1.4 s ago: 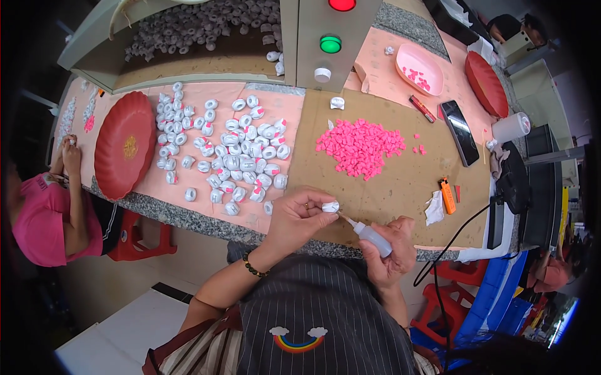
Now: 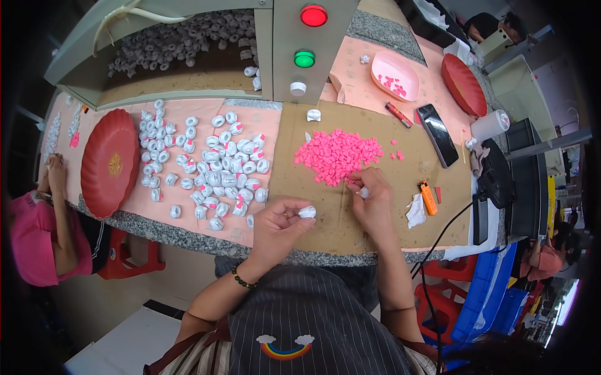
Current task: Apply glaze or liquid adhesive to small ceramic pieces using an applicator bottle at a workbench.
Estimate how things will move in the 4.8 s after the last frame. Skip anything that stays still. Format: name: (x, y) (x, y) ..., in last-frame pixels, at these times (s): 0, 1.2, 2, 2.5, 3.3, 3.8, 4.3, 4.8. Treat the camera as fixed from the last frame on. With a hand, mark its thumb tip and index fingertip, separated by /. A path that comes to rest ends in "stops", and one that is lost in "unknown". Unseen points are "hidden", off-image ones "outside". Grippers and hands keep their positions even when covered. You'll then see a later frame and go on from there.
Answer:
translucent glue applicator bottle: (363, 192) (366, 223) (367, 229) (362, 231) (354, 243) (342, 230) (336, 219) (377, 234)
small white ceramic piece: (307, 213) (321, 210) (321, 213) (324, 218) (322, 226) hidden hidden hidden
small white ceramic piece: (250, 71) (250, 71) (250, 71) (250, 71) (250, 71) (250, 71) (249, 77) (319, 221)
tiny pink decoration piece: hidden (341, 208) (335, 217) (331, 223) (327, 229) hidden hidden hidden
left hand: (310, 220)/(307, 202) (321, 219)/(324, 203) (321, 222)/(324, 205) (324, 224)/(327, 209) (320, 231)/(327, 219) (229, 157)/(226, 149) (247, 80)/(250, 70) (322, 228)/(324, 216)
right hand: (355, 186)/(353, 179) (343, 213)/(343, 205) (338, 221)/(340, 217) (336, 225)/(337, 222) (328, 227)/(330, 225) (325, 229)/(331, 215) (324, 225)/(328, 203) (363, 239)/(375, 221)

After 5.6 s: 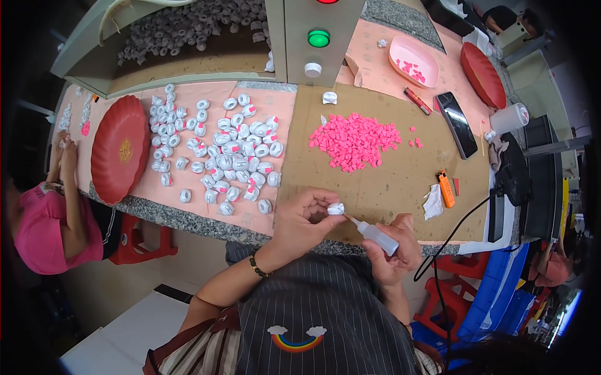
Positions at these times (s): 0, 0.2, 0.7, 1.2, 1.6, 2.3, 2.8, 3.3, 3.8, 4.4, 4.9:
translucent glue applicator bottle: (378, 238) (378, 238) (380, 237) (405, 201) (376, 178) (373, 227) (381, 225) (378, 226) (373, 238) (372, 239) (364, 223)
small white ceramic piece: (335, 209) (336, 209) (335, 208) (330, 205) (328, 201) (340, 202) (343, 206) (343, 216) (340, 220) (339, 222) hidden
tiny pink decoration piece: hidden hidden hidden hidden hidden hidden (351, 212) (344, 220) (344, 223) (346, 224) hidden
right hand: (361, 241)/(379, 227) (362, 241)/(379, 229) (364, 239)/(381, 226) (383, 192)/(394, 189) (383, 171)/(381, 161) (361, 210)/(361, 203) (355, 213)/(357, 210) (351, 217)/(357, 214) (347, 222)/(350, 217) (349, 222)/(352, 221) (346, 224)/(358, 210)

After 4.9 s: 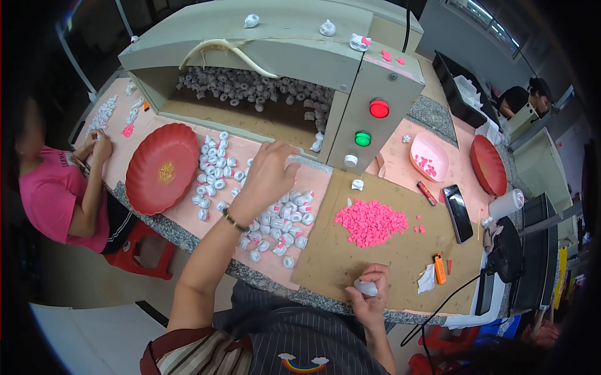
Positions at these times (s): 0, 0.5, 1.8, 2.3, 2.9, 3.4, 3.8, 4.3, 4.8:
translucent glue applicator bottle: (366, 288) (368, 275) (387, 299) (376, 300) (374, 300) (374, 298) (398, 286) (418, 236) (409, 266)
small white ceramic piece: (316, 145) (308, 154) (345, 273) (343, 268) stops
left hand: (293, 164)/(295, 156) (305, 157)/(308, 149) (343, 282)/(349, 268) (341, 277)/(346, 264) (341, 278)/(346, 267) (341, 277)/(346, 266) (338, 275)/(342, 259) stops
right hand: (351, 287)/(363, 276) (361, 280)/(366, 260) (374, 302)/(389, 289) (361, 299)/(378, 290) (360, 301)/(376, 291) (360, 299)/(378, 290) (386, 284)/(395, 279) (418, 238)/(419, 218) (401, 256)/(402, 250)

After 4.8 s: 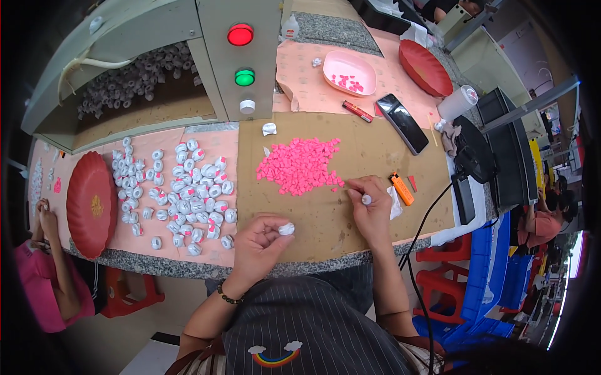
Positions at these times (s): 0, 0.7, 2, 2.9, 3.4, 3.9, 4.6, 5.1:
translucent glue applicator bottle: (366, 200) (346, 209) (330, 243) (326, 250) (325, 253) (320, 257) (335, 208) (358, 181)
small white ceramic piece: (286, 229) (286, 230) (289, 234) (292, 243) (290, 244) (286, 249) (250, 235) (171, 207)
tiny pink decoration piece: hidden hidden (299, 238) (297, 246) (295, 247) (291, 251) hidden hidden
left hand: (288, 238)/(286, 223) (288, 238)/(286, 222) (289, 242)/(289, 226) (289, 248)/(297, 236) (290, 251)/(294, 236) (287, 253)/(292, 241) (254, 248)/(253, 243) (178, 217)/(176, 211)
right hand: (353, 192)/(351, 184) (340, 200)/(335, 193) (302, 241)/(303, 232) (299, 245)/(300, 240) (297, 245)/(298, 240) (296, 248)/(295, 246) (336, 201)/(337, 200) (348, 181)/(348, 178)

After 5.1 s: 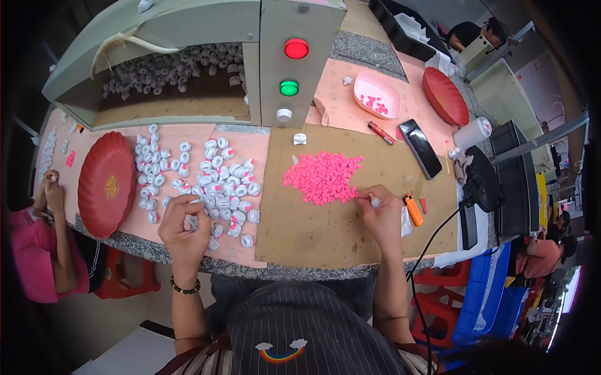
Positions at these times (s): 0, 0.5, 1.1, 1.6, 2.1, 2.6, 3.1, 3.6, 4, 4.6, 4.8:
translucent glue applicator bottle: (375, 201) (347, 214) (408, 147) (350, 236) (323, 250) (322, 260) (319, 261) (318, 261) (332, 256) (318, 216) (320, 225)
small white ceramic piece: (300, 139) (300, 139) (305, 189) (310, 241) (261, 229) (274, 238) (274, 239) (274, 240) (273, 240) (264, 240) (261, 241)
left hand: (200, 212)/(199, 206) (205, 202)/(202, 191) (300, 151)/(305, 144) (317, 249)/(320, 233) (269, 239)/(266, 222) (278, 245)/(276, 229) (279, 246)/(277, 231) (279, 247)/(278, 232) (277, 247)/(275, 233) (269, 248)/(265, 233) (267, 249)/(263, 234)
right hand: (365, 199)/(365, 197) (349, 207)/(348, 204) (393, 136)/(397, 132) (338, 246)/(337, 227) (314, 259)/(321, 241) (305, 265)/(320, 247) (303, 267)/(317, 249) (303, 266)/(317, 248) (319, 262)/(330, 247) (320, 208)/(310, 200) (318, 215)/(312, 208)

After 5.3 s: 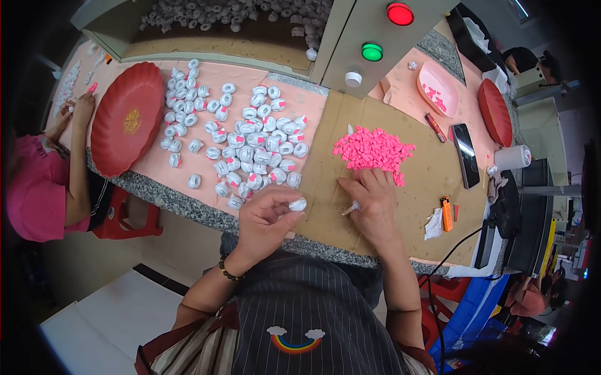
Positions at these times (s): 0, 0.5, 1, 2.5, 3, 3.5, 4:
translucent glue applicator bottle: (355, 205) (356, 220) (351, 224) (339, 220) (350, 211) (373, 250) (365, 247)
small white ceramic piece: (298, 204) (308, 205) (314, 207) hidden hidden hidden hidden
small white ceramic piece: (312, 54) (312, 54) (312, 54) (312, 54) (301, 46) (324, 213) (325, 214)
left hand: (299, 215)/(299, 197) (307, 214)/(311, 198) (312, 216)/(318, 201) (292, 63)/(298, 57) (303, 55)/(302, 44) (323, 221)/(325, 202) (324, 221)/(325, 203)
right hand: (356, 195)/(353, 187) (332, 212)/(338, 210) (326, 213)/(330, 211) (325, 217)/(331, 204) (341, 219)/(344, 205) (357, 251)/(376, 237) (348, 248)/(368, 235)

